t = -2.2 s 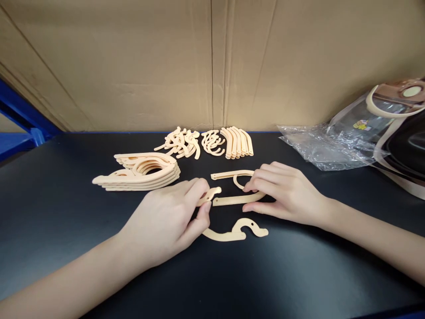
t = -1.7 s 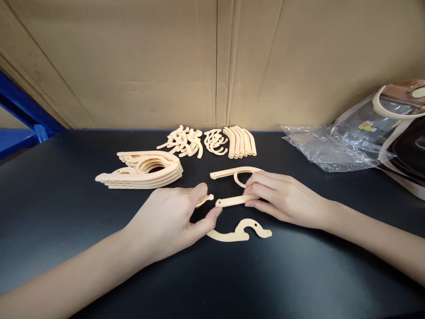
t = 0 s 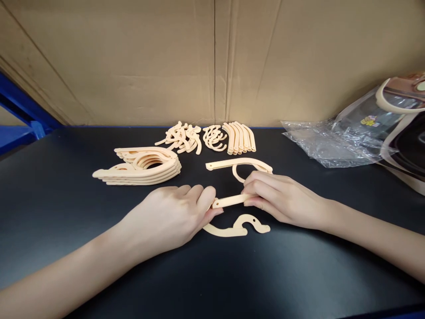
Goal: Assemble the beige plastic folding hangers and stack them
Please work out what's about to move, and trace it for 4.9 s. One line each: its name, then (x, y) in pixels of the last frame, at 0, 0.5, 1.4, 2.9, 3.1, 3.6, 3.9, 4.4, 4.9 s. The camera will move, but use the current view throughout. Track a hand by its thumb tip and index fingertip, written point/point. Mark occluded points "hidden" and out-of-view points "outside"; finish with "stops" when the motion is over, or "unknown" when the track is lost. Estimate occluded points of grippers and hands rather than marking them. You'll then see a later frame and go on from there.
beige folding hanger body: (246, 180) (245, 181) (244, 181) (227, 184) (226, 183) (224, 186) (215, 191) (210, 195) (210, 197)
beige notched hanger extension: (237, 229) (237, 229) (237, 229) (237, 229) (237, 229) (237, 229) (237, 229) (221, 227) (227, 229)
left hand: (219, 207)/(197, 212) (217, 207)/(196, 214) (216, 210)/(198, 217) (214, 217)/(225, 214) (206, 214)/(226, 211) (208, 195)/(222, 199) (201, 182)/(213, 182) (207, 184)/(215, 176) (199, 186)/(214, 185)
right hand: (247, 202)/(250, 203) (246, 202)/(247, 204) (246, 203)/(249, 204) (241, 203)/(234, 180) (241, 203)/(234, 180) (246, 195)/(242, 188) (251, 212)/(236, 209) (246, 245)/(223, 233) (240, 243)/(224, 211)

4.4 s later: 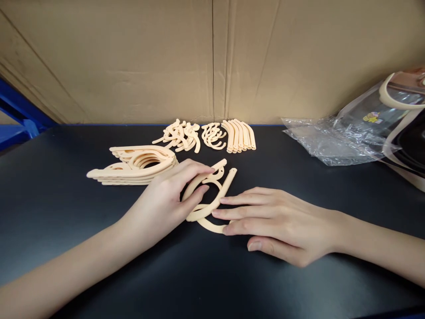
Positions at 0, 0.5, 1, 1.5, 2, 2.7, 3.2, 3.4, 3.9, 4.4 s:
beige folding hanger body: (209, 195) (209, 197) (207, 199) (210, 195) (214, 196) (210, 190) (210, 188) (210, 188) (209, 184) (209, 184)
beige notched hanger extension: (221, 229) (227, 230) (228, 220) (260, 200) (270, 196) (264, 189) (262, 181) (261, 180) (258, 188) (259, 188)
left hand: (206, 184)/(214, 176) (198, 186)/(214, 185) (191, 188)/(205, 186) (205, 192)/(212, 186) (212, 192)/(223, 182) (236, 213)/(224, 217) (237, 210)/(228, 207) (237, 208)/(229, 207) (236, 205)/(230, 208) (236, 205)/(230, 207)
right hand: (247, 247)/(223, 235) (241, 245)/(224, 211) (251, 210)/(228, 213) (261, 183)/(238, 187) (248, 190)/(268, 183) (257, 193)/(264, 196) (263, 186)/(268, 190) (259, 187)/(257, 186) (259, 193)/(247, 191) (260, 194)/(245, 191)

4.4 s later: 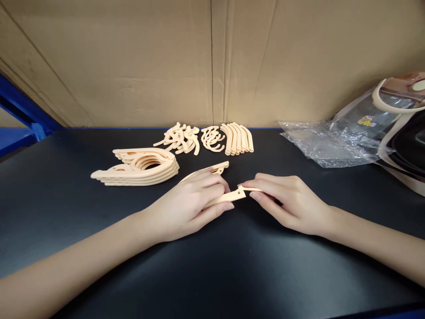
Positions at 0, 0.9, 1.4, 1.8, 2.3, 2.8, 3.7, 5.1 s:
beige folding hanger body: (207, 184) (203, 186) (203, 187) (205, 188) (208, 187) (209, 187) (211, 206) (214, 213)
beige notched hanger extension: (254, 189) (253, 199) (252, 204) (252, 209) (252, 212) (248, 213) (247, 202) (233, 236)
left hand: (232, 204)/(227, 207) (231, 210)/(241, 200) (230, 211)/(239, 204) (231, 214)/(240, 207) (231, 213)/(238, 212) (230, 213)/(238, 216) (221, 188)/(218, 181) (198, 183)/(200, 183)
right hand: (255, 194)/(241, 191) (253, 205)/(247, 203) (253, 211)/(246, 200) (251, 214)/(245, 196) (251, 217)/(244, 196) (251, 220)/(245, 202) (256, 232)/(240, 229) (251, 260)/(247, 247)

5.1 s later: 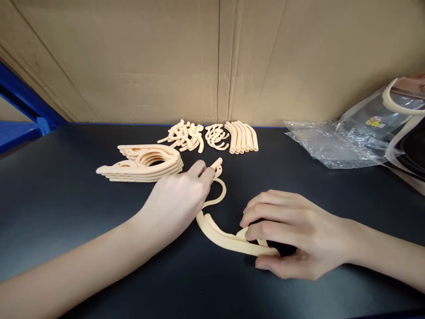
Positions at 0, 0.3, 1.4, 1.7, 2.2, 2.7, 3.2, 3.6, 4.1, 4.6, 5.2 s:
beige folding hanger body: (218, 211) (218, 204) (248, 218) (242, 215) (235, 183) (235, 184) (235, 186) (236, 188) stops
beige notched hanger extension: (238, 235) (236, 230) (230, 216) (226, 219) (220, 192) (221, 192) (225, 194) (225, 197) (229, 202) (229, 200) (229, 198)
left hand: (202, 181)/(204, 180) (202, 183)/(201, 185) (237, 233)/(249, 182) (238, 237)/(246, 182) (231, 198)/(230, 164) (231, 198)/(230, 164) (233, 202)/(230, 164) (236, 205)/(230, 168) (237, 215)/(231, 170) (235, 209)/(232, 171) (238, 209)/(235, 170)
right hand: (256, 259)/(251, 246) (260, 224)/(246, 225) (259, 190)/(247, 184) (255, 186)/(250, 178) (258, 184)/(252, 187) (257, 183)/(250, 185) (259, 184)/(261, 192) (257, 186)/(257, 193) (260, 180)/(262, 191) (260, 182)/(260, 192) (260, 181)/(267, 196)

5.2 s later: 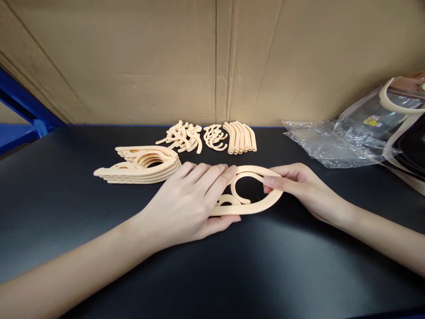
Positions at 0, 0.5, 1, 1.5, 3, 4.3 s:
beige folding hanger body: (237, 191) (167, 143) (138, 151) (138, 150) (140, 155) (138, 157)
left hand: (237, 211)/(234, 171) (168, 165)/(174, 134) (123, 170)/(130, 141) (129, 167)/(140, 142) (129, 170)/(137, 142) (122, 176)/(136, 139)
right hand: (259, 182)/(267, 197) (263, 169)/(251, 184) (255, 179)/(252, 190) stops

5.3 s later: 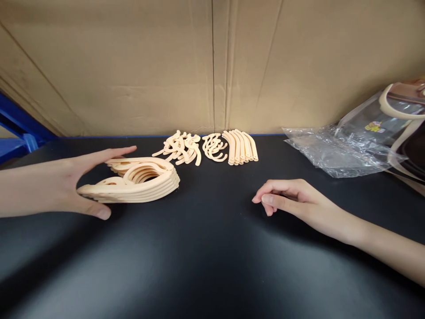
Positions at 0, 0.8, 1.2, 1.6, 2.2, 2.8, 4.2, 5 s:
beige notched hanger extension: hidden hidden (178, 150) (176, 153) (178, 147) (234, 188) (235, 217) (235, 217)
beige notched hanger extension: hidden hidden hidden hidden hidden hidden (195, 191) (207, 206)
left hand: (119, 197)/(128, 148) (188, 138)/(174, 142) (180, 145)/(171, 146) (172, 141)/(170, 144) (181, 133)/(177, 138) (232, 169)/(226, 165) (207, 245)/(219, 215) (192, 168)/(191, 177)
right hand: (260, 197)/(254, 205) (259, 195)/(254, 208) (258, 196)/(254, 208) (258, 195)/(253, 208) (258, 196)/(253, 208) (258, 196)/(252, 207) (258, 204)/(253, 213) (215, 176)/(211, 175)

